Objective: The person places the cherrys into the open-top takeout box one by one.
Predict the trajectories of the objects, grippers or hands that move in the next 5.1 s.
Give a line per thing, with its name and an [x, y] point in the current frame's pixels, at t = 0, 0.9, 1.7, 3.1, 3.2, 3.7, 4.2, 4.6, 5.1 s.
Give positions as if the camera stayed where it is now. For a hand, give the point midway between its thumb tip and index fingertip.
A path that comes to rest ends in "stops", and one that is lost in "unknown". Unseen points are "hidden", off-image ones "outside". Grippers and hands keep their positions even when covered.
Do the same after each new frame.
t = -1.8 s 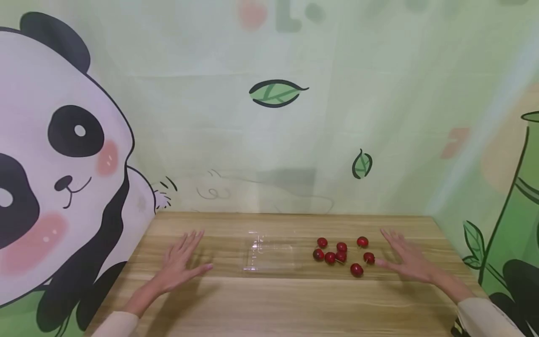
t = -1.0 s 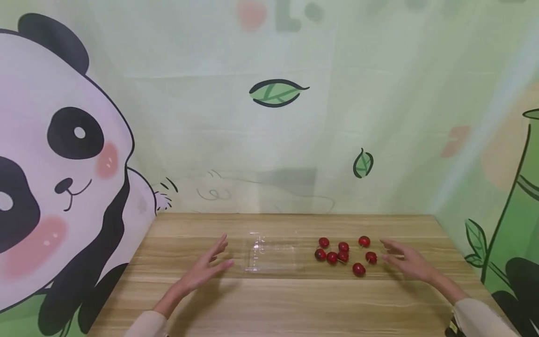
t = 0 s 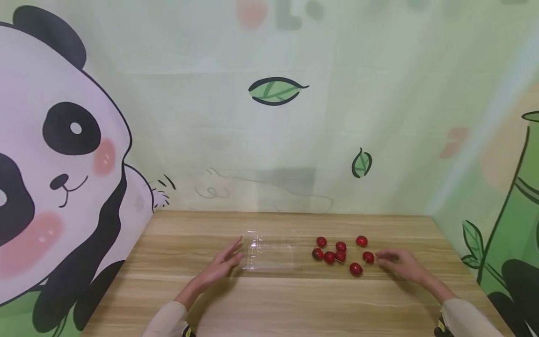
red cherry: [368, 257] [368, 257] [361, 240] [289, 240] [285, 241] [271, 247] [264, 257] [260, 262] [258, 264]
right hand: [365, 252] [364, 253] [352, 238] [291, 234] [288, 234] [275, 238] [268, 248] [264, 253] [263, 255]

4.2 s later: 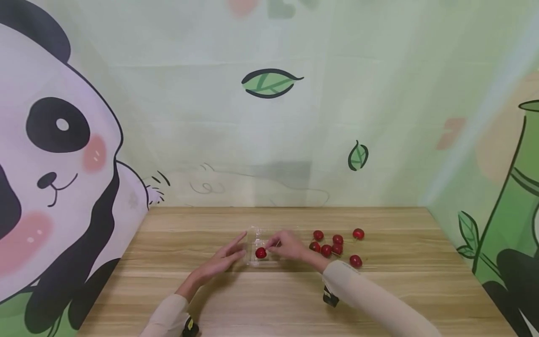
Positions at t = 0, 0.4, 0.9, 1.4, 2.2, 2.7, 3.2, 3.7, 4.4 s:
right hand: [265, 243] [261, 248] [260, 250] [271, 238] [326, 221] [349, 231] [352, 235] [353, 240] [351, 240]

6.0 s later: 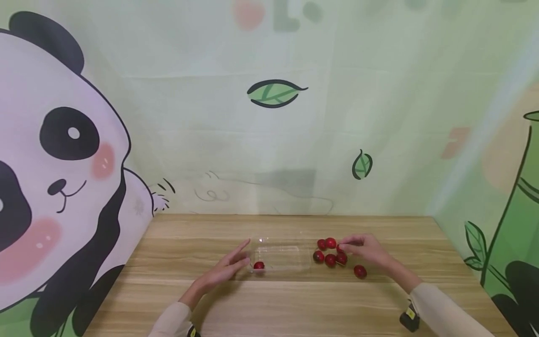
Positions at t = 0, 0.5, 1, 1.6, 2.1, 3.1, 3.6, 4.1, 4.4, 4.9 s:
red cherry: [330, 243] [305, 245] [277, 248] [265, 252] [262, 256] stops
right hand: [330, 239] [308, 239] [284, 242] [271, 246] [268, 249] [266, 250] [285, 240] [317, 236] [337, 240] [355, 251]

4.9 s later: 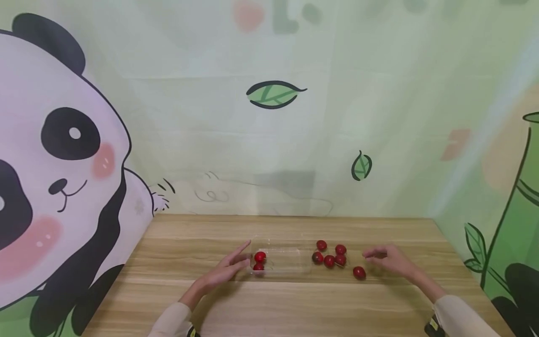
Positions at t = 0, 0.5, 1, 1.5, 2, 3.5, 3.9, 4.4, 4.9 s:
red cherry: [359, 272] [359, 272] [359, 272] [358, 270] [358, 264] [279, 254] [272, 262] [272, 268] [271, 268]
right hand: [354, 252] [358, 262] [356, 263] [355, 262] [355, 259] [283, 249] [278, 255] stops

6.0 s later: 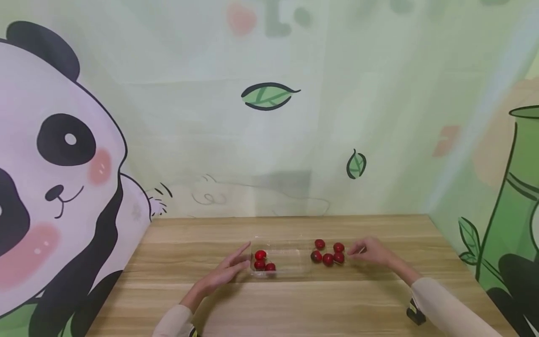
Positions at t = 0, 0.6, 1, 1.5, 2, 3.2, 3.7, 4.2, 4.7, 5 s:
red cherry: [339, 257] [339, 257] [339, 259] [343, 250] [335, 241] [286, 242] [274, 250] [270, 257] stops
right hand: [340, 250] [337, 258] [337, 256] [342, 248] [335, 241] [290, 240] [278, 246] [275, 252] [275, 251] [282, 237]

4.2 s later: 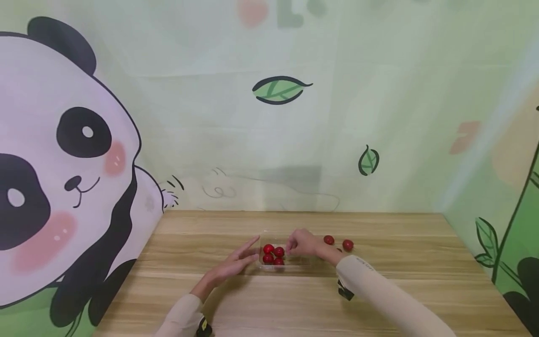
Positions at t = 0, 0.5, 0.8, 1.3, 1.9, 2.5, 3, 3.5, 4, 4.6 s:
red cherry: [348, 245] [348, 245] [348, 245] [348, 245] [349, 246] [349, 248] [335, 235] [303, 235] [285, 241] [278, 243]
right hand: [284, 247] [283, 246] [291, 233] [340, 231] [345, 245] [347, 245] [334, 233] [306, 231] [288, 236] [282, 238]

